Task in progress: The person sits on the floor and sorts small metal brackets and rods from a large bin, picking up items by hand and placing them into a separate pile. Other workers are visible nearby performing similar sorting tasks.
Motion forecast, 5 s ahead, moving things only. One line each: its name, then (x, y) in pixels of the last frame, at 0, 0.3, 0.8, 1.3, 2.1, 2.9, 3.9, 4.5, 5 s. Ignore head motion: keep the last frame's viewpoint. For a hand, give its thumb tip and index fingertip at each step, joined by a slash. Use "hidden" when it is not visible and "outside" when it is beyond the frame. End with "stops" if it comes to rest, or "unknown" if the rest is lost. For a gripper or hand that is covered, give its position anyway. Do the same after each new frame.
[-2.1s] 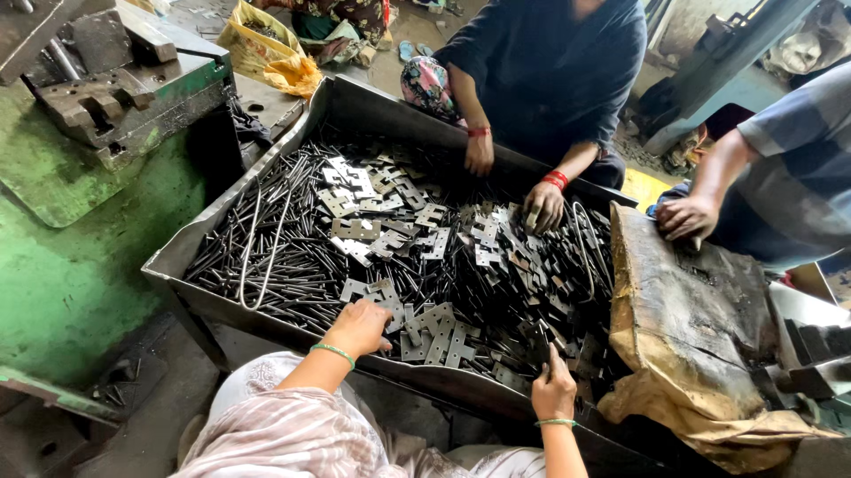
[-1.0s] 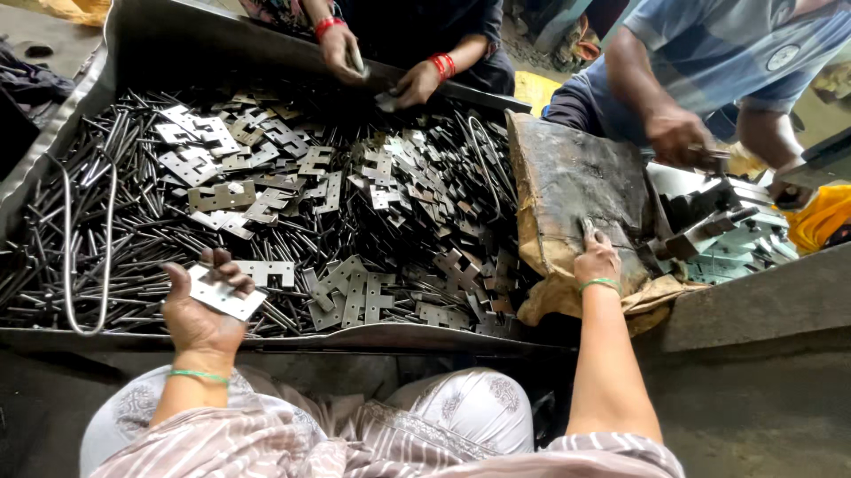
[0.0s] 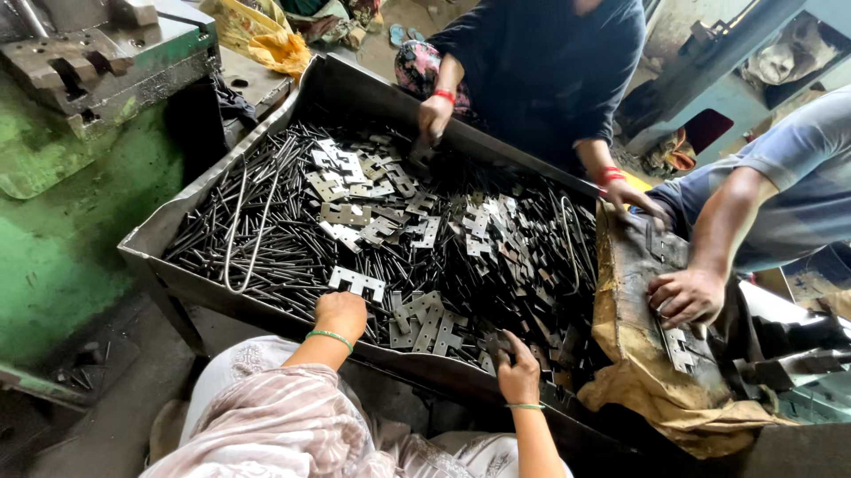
silver hinge leaf: hidden hidden hidden (359, 301) (509, 321) (684, 344) (684, 344) hidden hidden
grey hinge leaf: (497, 349) (495, 352) (509, 351) (521, 345) (514, 337) (702, 348) (702, 348) hidden hidden
silver hinge leaf: (358, 283) (358, 283) (358, 283) (358, 283) (358, 283) (385, 291) (386, 304) (408, 321) (657, 321)
grey hinge leaf: hidden hidden hidden hidden hidden hidden (525, 341) (420, 340) (668, 330)
left hand: (353, 311)/(352, 311) (357, 313)/(357, 315) (360, 309)/(360, 310) (366, 276)/(373, 274) (437, 339)/(424, 289) (379, 298)/(378, 285) (374, 303)/(377, 301) (398, 304)/(428, 324) (422, 334)/(402, 304)
right hand: (502, 351)/(506, 328) (500, 350)/(501, 334) (514, 345)/(518, 331) (524, 344)/(525, 317) (522, 342)/(513, 321) (507, 327)/(509, 308) (543, 320)/(537, 319) (425, 381)/(414, 340) (654, 334)/(671, 315)

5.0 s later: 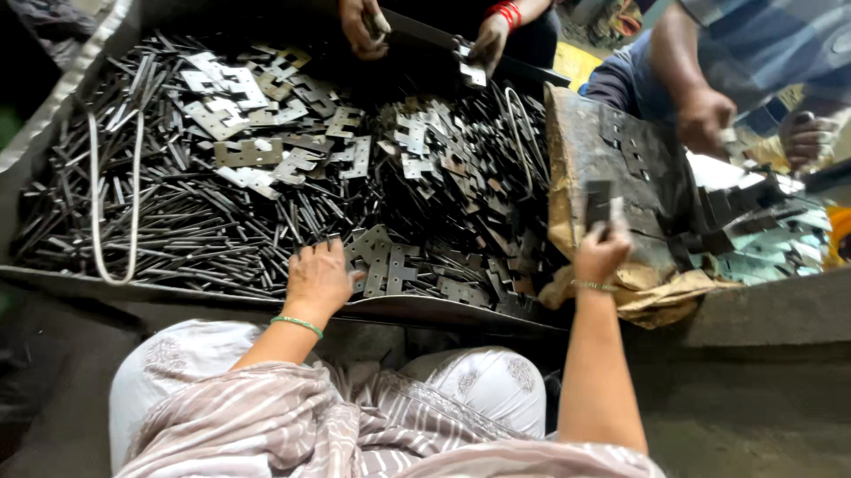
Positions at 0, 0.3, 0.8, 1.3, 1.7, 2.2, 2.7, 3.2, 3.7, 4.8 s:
silver hinge leaf: (600, 210) (611, 228) (627, 231) stops
grey hinge leaf: (610, 216) (622, 222) (642, 231) stops
grey hinge leaf: (359, 250) (351, 249) (287, 245) (318, 251) (304, 245) (284, 238) (372, 281) (626, 189) (613, 204) (613, 204)
grey hinge leaf: hidden hidden hidden (468, 254) (461, 277) (460, 248) (381, 288) (632, 197) (628, 206) (628, 206)
grey hinge leaf: hidden hidden hidden hidden hidden hidden hidden (363, 249) (365, 271) (301, 261)
left hand: (362, 273)/(333, 246) (341, 272)/(321, 250) (257, 226)/(259, 224) (303, 255)/(303, 251) (309, 240)/(307, 230) (281, 208)/(288, 206) (347, 251)/(388, 262) (341, 270)/(356, 240) (348, 246)/(358, 237) (285, 268)/(287, 266)
right hand: (596, 222)/(612, 199) (602, 241)/(608, 216) (471, 275)/(473, 252) (489, 252)/(496, 251) (458, 290)/(463, 271) (478, 250)/(477, 238) (385, 296)/(371, 252) (624, 206)/(637, 183) (526, 228)/(532, 213) (516, 255)/(537, 243)

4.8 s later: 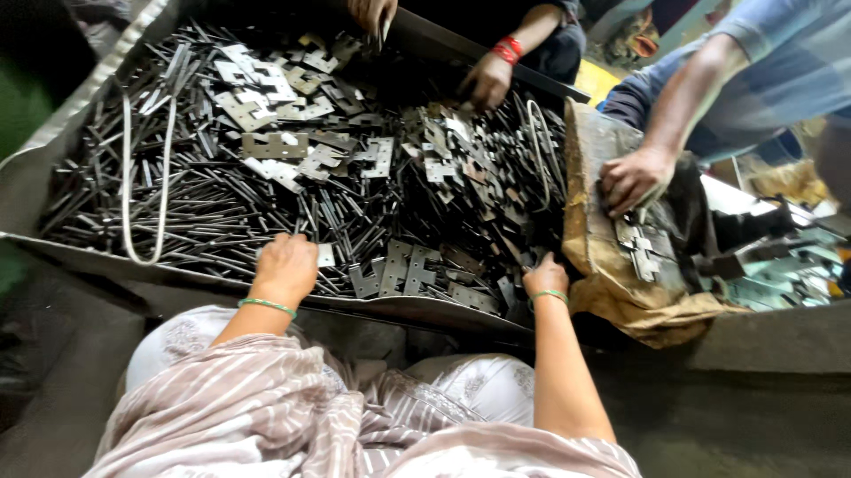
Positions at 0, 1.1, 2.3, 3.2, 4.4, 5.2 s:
grey hinge leaf: (320, 255) hidden (286, 249) (700, 238) (678, 243) (653, 239)
dark hinge leaf: (532, 260) (484, 279) (453, 260) (706, 245) (695, 252) (667, 242)
grey hinge leaf: hidden hidden hidden (388, 270) (389, 269) (342, 247)
left hand: (304, 260)/(306, 259) (360, 275)/(331, 240) (309, 223)/(321, 215) (384, 287)/(360, 256) (380, 286)/(363, 264) (357, 246)/(353, 239)
right hand: (527, 269)/(548, 259) (509, 269)/(496, 271) (469, 280)/(473, 249) (671, 250)/(685, 240) (689, 231)/(705, 261) (452, 295)/(459, 274)

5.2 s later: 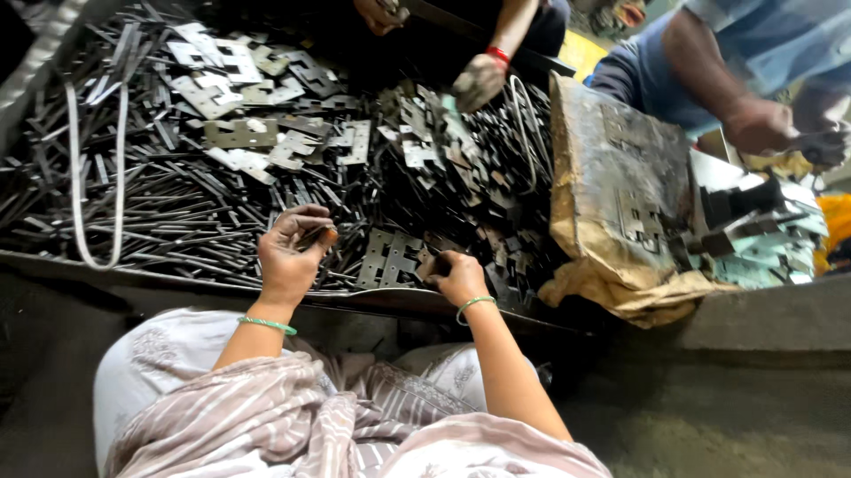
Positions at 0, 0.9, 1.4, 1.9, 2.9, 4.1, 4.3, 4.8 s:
grey hinge leaf: (306, 234) (199, 234) (305, 241) (509, 184) (636, 217) hidden hidden hidden
dark hinge leaf: (436, 263) (328, 254) (353, 231) (514, 207) (653, 220) hidden hidden hidden
grey hinge leaf: hidden hidden hidden (328, 241) (276, 222) (436, 213) (583, 205) (624, 205)
dark hinge leaf: hidden hidden hidden hidden (438, 227) (446, 225) (591, 209) (643, 212)
grey hinge leaf: hidden hidden hidden hidden (385, 257) (401, 258) (389, 251) (364, 259)
left hand: (329, 231)/(324, 224) (222, 227)/(239, 182) (342, 237)/(346, 223) (331, 252)/(317, 243) (298, 216)/(297, 216) (412, 264)/(392, 238) (402, 278)/(374, 251) (377, 266)/(360, 227)
right hand: (434, 278)/(440, 255) (370, 247)/(342, 237) (378, 255)/(376, 226) (521, 210)/(524, 193) (428, 235)/(435, 210) (462, 243)/(465, 232) (578, 203)/(585, 196) (548, 228)/(557, 229)

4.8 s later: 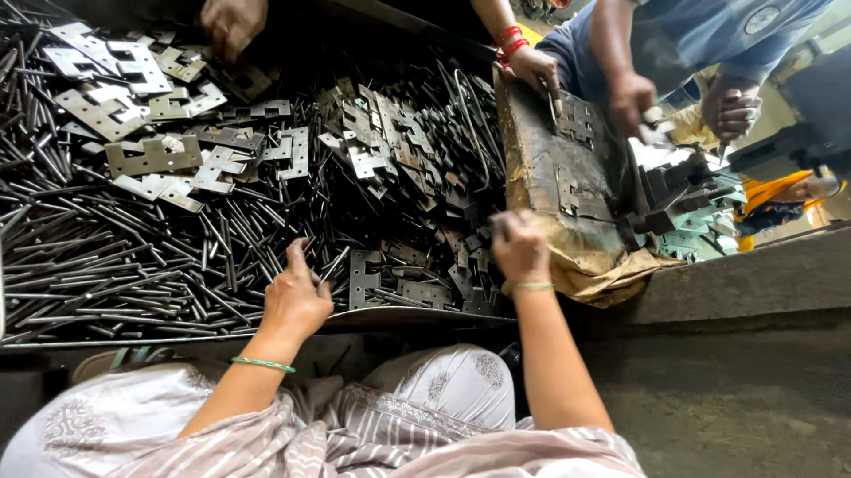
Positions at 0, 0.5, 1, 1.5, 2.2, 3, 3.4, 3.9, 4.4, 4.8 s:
grey hinge leaf: (312, 276) (223, 239) (315, 238) (309, 269) (568, 200) (558, 190) stops
grey hinge leaf: hidden (462, 241) (458, 260) (411, 250) (577, 208) (568, 194) stops
grey hinge leaf: hidden hidden hidden hidden hidden (272, 227) (303, 243) (335, 260) (428, 262) (538, 189)
dark hinge leaf: hidden hidden hidden hidden hidden hidden (432, 260) (468, 261) (443, 286) (548, 200)
left hand: (327, 285)/(303, 245) (254, 258)/(246, 203) (304, 247)/(298, 245) (304, 243)/(324, 239) (354, 290)/(358, 249) (286, 220)/(291, 194) (337, 279)/(336, 280) (330, 236)/(336, 231) (396, 287)/(405, 277) (325, 291)/(312, 258)
right hand: (496, 222)/(506, 221) (456, 267)/(460, 260) (479, 247)/(474, 243) (407, 270)/(419, 227) (564, 219)/(580, 204) (409, 255)/(392, 228) (432, 259)/(427, 244) (455, 275)/(461, 251) (431, 289)/(428, 259) (532, 217)/(546, 189)

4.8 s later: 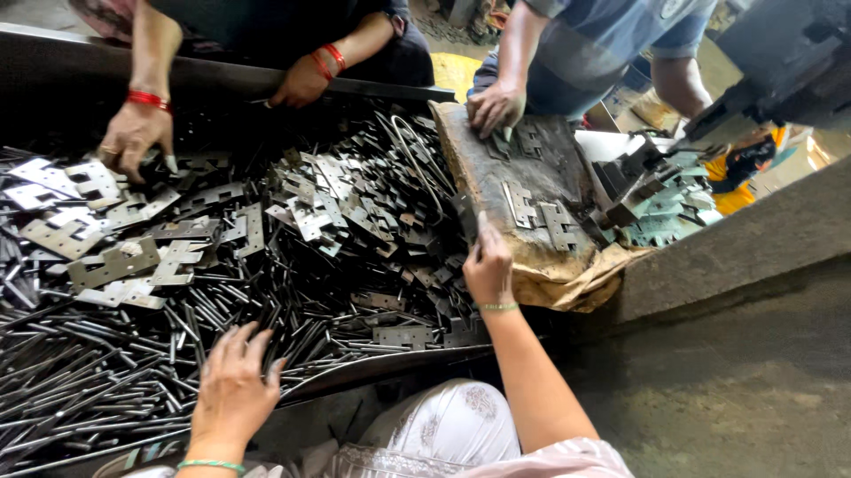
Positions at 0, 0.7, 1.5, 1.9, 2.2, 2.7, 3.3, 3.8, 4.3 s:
long U-shaped wire tool: hidden outside (118, 328) (82, 271) (27, 255) (51, 261) (166, 328) (205, 370) (184, 314)
grey hinge leaf: (468, 216) (481, 192) hidden hidden hidden hidden hidden hidden hidden
dark hinge leaf: (476, 226) (491, 192) hidden hidden hidden hidden hidden hidden hidden
bunch of steel hinge leaves: (120, 252) (120, 252) (120, 252) (120, 252) (120, 252) (127, 250) (166, 315) (211, 342) (213, 345)
left hand: (277, 363)/(259, 332) (67, 370)/outside (236, 382)/(238, 346) (65, 379)/(60, 358) (103, 380)/(85, 356) (103, 371)/(77, 351) (178, 387)/(52, 348) (209, 386)/(90, 337) (210, 395)/(92, 339)
right hand: (479, 241)/(484, 212) (405, 259)/(399, 242) (239, 366)/(236, 312) (219, 293)/(205, 246) (160, 268)/(154, 219) (197, 276)/(182, 229) (325, 343)/(296, 292) (340, 380)/(313, 332) (289, 317)/(276, 274)

